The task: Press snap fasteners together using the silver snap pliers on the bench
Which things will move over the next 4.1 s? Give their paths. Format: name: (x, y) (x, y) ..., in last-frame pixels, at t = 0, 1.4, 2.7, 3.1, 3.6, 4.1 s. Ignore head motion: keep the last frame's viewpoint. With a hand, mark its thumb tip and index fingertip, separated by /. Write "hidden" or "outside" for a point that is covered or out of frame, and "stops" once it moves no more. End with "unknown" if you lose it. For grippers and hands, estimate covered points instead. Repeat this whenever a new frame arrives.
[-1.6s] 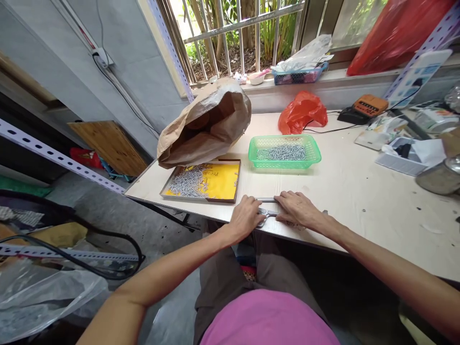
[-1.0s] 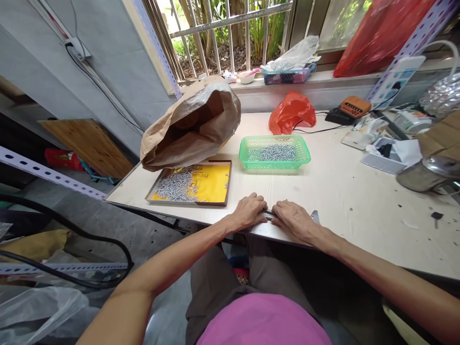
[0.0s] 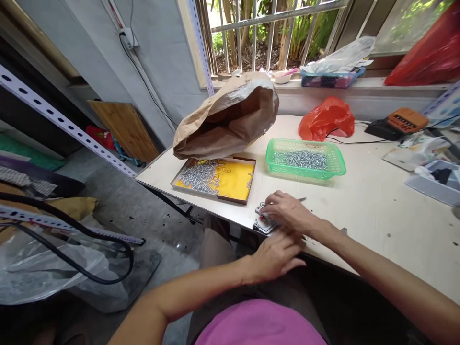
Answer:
silver snap pliers: (272, 219) (275, 214) (278, 212) (278, 214) (285, 212) (290, 218)
small metal fastener: hidden (251, 198) (262, 219) (262, 219) hidden hidden
left hand: (306, 266)/(305, 252) (249, 197)/(248, 196) (266, 221)/(259, 225) (266, 220)/(259, 225) (282, 221)/(282, 208) (288, 221)/(285, 215)
right hand: (269, 212)/(266, 213) (291, 226)/(287, 227) (289, 223)/(286, 194) (291, 222)/(289, 200) (291, 219)/(288, 201) (296, 221)/(296, 222)

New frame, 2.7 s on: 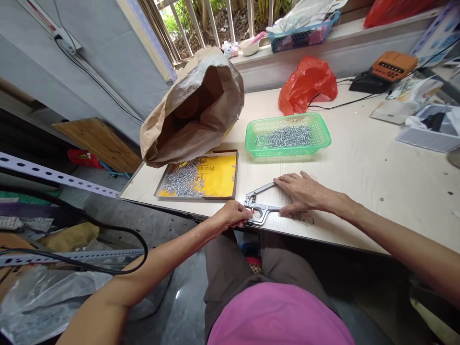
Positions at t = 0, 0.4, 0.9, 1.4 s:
silver snap pliers: (267, 202) (267, 205) (274, 202) (280, 207)
left hand: (256, 216)/(250, 221) (255, 215)/(250, 221) (271, 212)/(270, 198) (278, 211)/(275, 205)
right hand: (280, 212)/(273, 182) (281, 211)/(276, 189) (281, 208)/(274, 190) (286, 209)/(287, 209)

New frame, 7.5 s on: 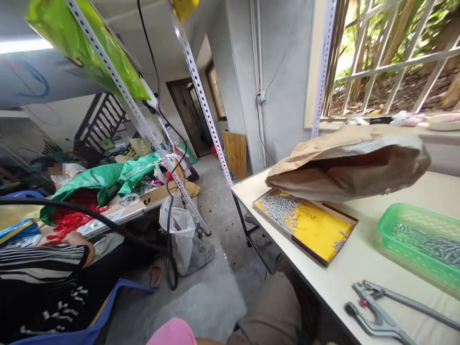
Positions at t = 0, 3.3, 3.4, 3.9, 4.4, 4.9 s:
silver snap pliers: (392, 316) (392, 316) (392, 316) (399, 306) (393, 302) (396, 300)
small metal fastener: hidden hidden hidden (360, 280) (360, 289) (362, 289)

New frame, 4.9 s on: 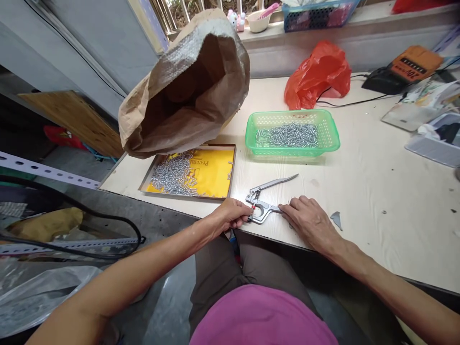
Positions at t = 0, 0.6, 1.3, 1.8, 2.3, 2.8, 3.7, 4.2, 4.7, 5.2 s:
silver snap pliers: (268, 201) (267, 201) (264, 203) (269, 202) (270, 203) (282, 203) (266, 206) (266, 210) stops
left hand: (254, 212)/(251, 216) (255, 216)/(251, 217) (256, 215)/(252, 217) (255, 216)/(251, 218) (257, 215)/(248, 221) (280, 214)/(283, 191) (301, 239)/(301, 222) unknown
right hand: (290, 212)/(282, 211) (280, 212)/(273, 206) (263, 217)/(251, 213) (285, 219)/(279, 180) (285, 214)/(282, 192) (288, 216)/(290, 196) (285, 184)/(286, 185) (245, 215)/(248, 220) (289, 133)/(294, 127) (287, 226)/(281, 218)

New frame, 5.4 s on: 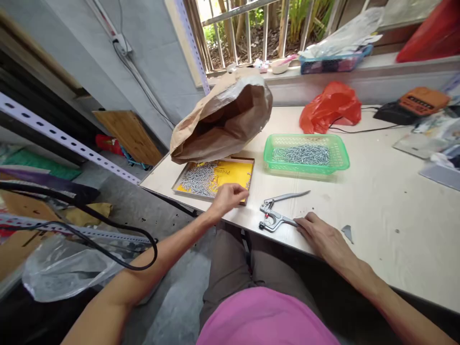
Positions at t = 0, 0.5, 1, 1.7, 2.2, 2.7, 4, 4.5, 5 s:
silver snap pliers: (281, 214) (280, 211) (282, 212) (282, 212) (285, 212) (295, 214) (280, 218) stops
small metal fastener: (249, 194) (266, 215) (265, 219) (265, 219) hidden hidden hidden hidden hidden
left hand: (245, 193)/(246, 195) (268, 215)/(263, 222) (270, 217)/(261, 224) (268, 218)/(261, 225) (280, 223)/(281, 210) (292, 224)/(290, 213) (301, 247)/(304, 245) (232, 190)/(236, 193) (213, 184)/(214, 190)
right hand: (300, 226)/(295, 225) (303, 226)/(296, 226) (302, 225)/(297, 227) (293, 225)/(292, 195) (294, 223)/(294, 209) (302, 223)/(303, 217) (258, 217)/(258, 223) (303, 151)/(308, 146) (302, 223)/(297, 221)

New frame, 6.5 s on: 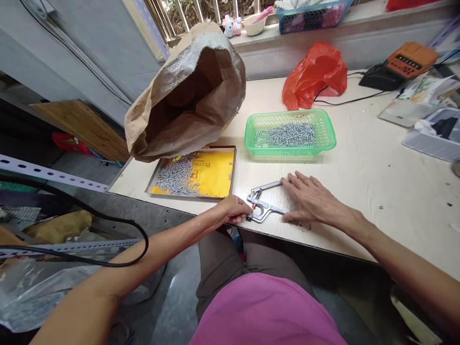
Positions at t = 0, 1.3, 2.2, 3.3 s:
silver snap pliers: (269, 202) (281, 204) (262, 210) (260, 207)
left hand: (255, 213)/(251, 216) (281, 209)/(277, 203) (291, 245)/(289, 239) (191, 172)/(191, 177)
right hand: (282, 216)/(282, 182) (287, 206)/(291, 209) (247, 209)/(250, 215) (270, 132)/(262, 128)

